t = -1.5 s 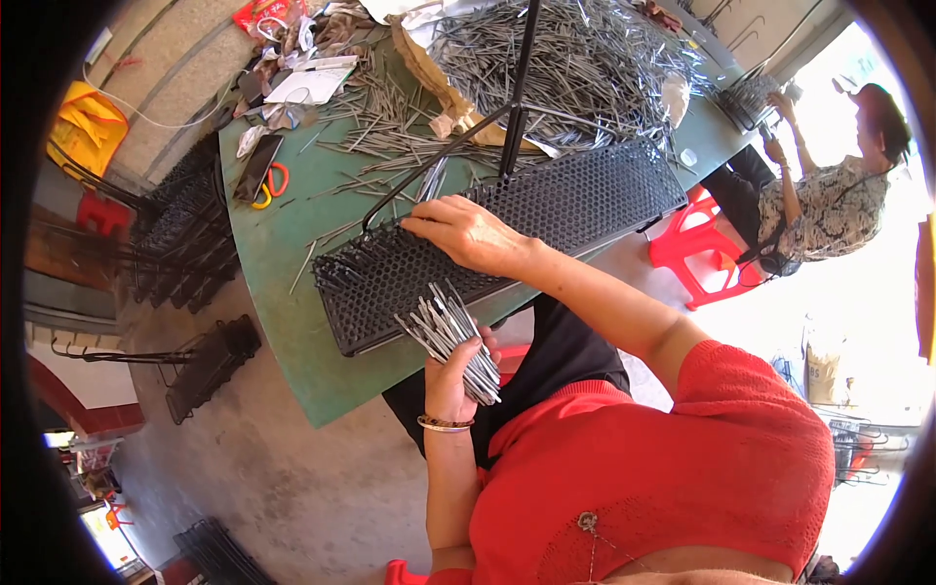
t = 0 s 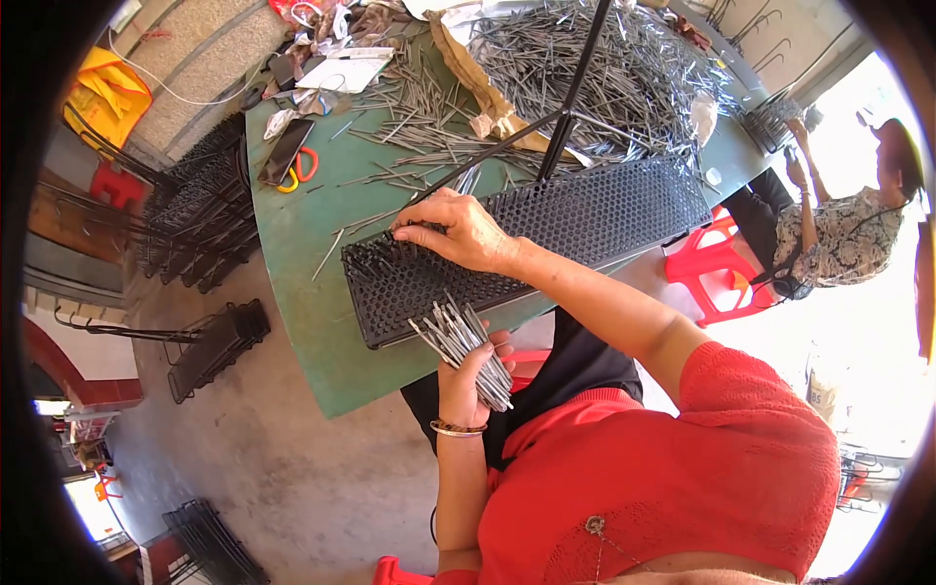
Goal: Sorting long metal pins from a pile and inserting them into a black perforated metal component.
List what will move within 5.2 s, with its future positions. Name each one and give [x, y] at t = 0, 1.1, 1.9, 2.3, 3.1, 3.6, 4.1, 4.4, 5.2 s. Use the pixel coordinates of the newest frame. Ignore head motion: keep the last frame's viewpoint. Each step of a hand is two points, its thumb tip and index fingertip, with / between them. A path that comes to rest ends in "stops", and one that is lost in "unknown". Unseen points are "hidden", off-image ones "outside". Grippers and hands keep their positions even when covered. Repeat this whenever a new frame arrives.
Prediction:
single long metal pin: hidden [442, 319] [400, 234] [399, 234] hidden hidden hidden hidden hidden
single long metal pin: hidden hidden hidden hidden [476, 313] [439, 232] [439, 233] [429, 234] hidden
right hand: [405, 241]/[400, 226] [438, 300]/[441, 301] [413, 231]/[408, 211] [412, 239]/[407, 220] [470, 302]/[472, 282] [438, 218]/[434, 197] [439, 219]/[443, 198] [436, 226]/[437, 208] [462, 290]/[464, 277]

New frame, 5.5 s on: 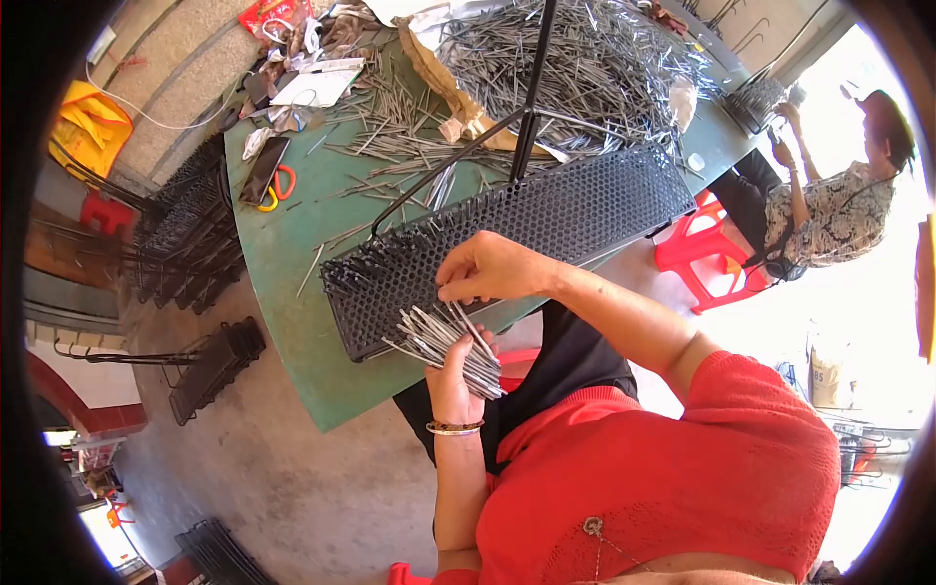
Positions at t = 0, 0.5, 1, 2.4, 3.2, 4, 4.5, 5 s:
bundle of long metal pins: [449, 348] [450, 350] [451, 351] [442, 357] [428, 372] [433, 368] [431, 368] [421, 372]
single long metal pin: [469, 326] [430, 245] [422, 243] hidden hidden hidden hidden hidden
left hand: [465, 337]/[462, 319] [467, 337]/[464, 323] [470, 338]/[466, 325] [462, 347]/[456, 328] [445, 357]/[443, 345] [452, 355]/[449, 342] [451, 355]/[448, 341] [435, 360]/[435, 346]
right hand: [448, 295]/[448, 294] [433, 227]/[428, 221] [429, 225]/[425, 216] [434, 299]/[437, 279] [373, 244]/[376, 231] [376, 271]/[373, 253] [383, 270]/[376, 255] [384, 272]/[379, 259]

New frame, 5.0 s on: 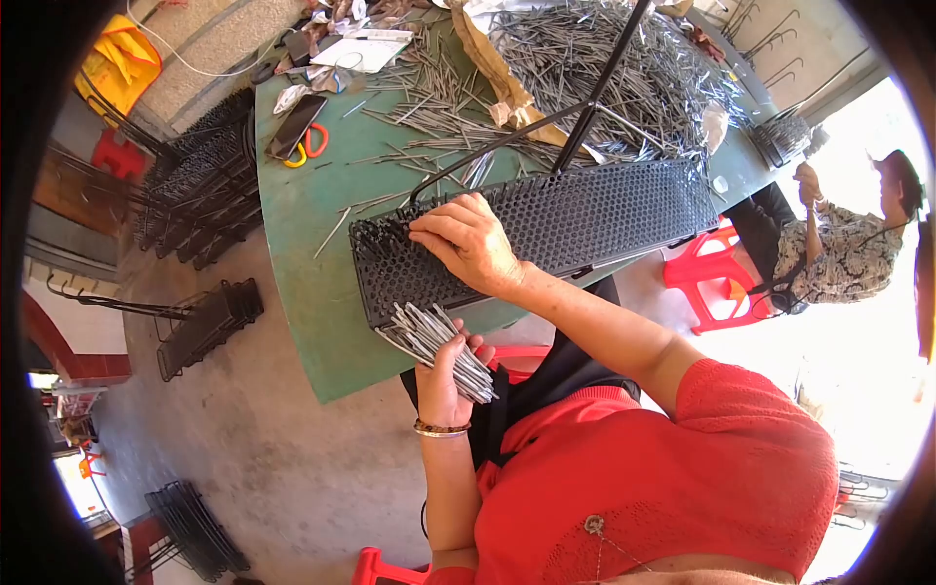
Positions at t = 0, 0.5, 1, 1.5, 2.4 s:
bundle of long metal pins: [440, 350] [360, 348] [377, 376] [436, 381] [448, 374]
left hand: [457, 339]/[457, 324] [372, 331]/[363, 322] [390, 357]/[376, 348] [458, 370]/[451, 355] [464, 363]/[457, 338]
right hand: [420, 240]/[417, 226] [424, 239]/[416, 221] [429, 263]/[423, 250] [433, 262]/[422, 242] [445, 340]/[449, 336]

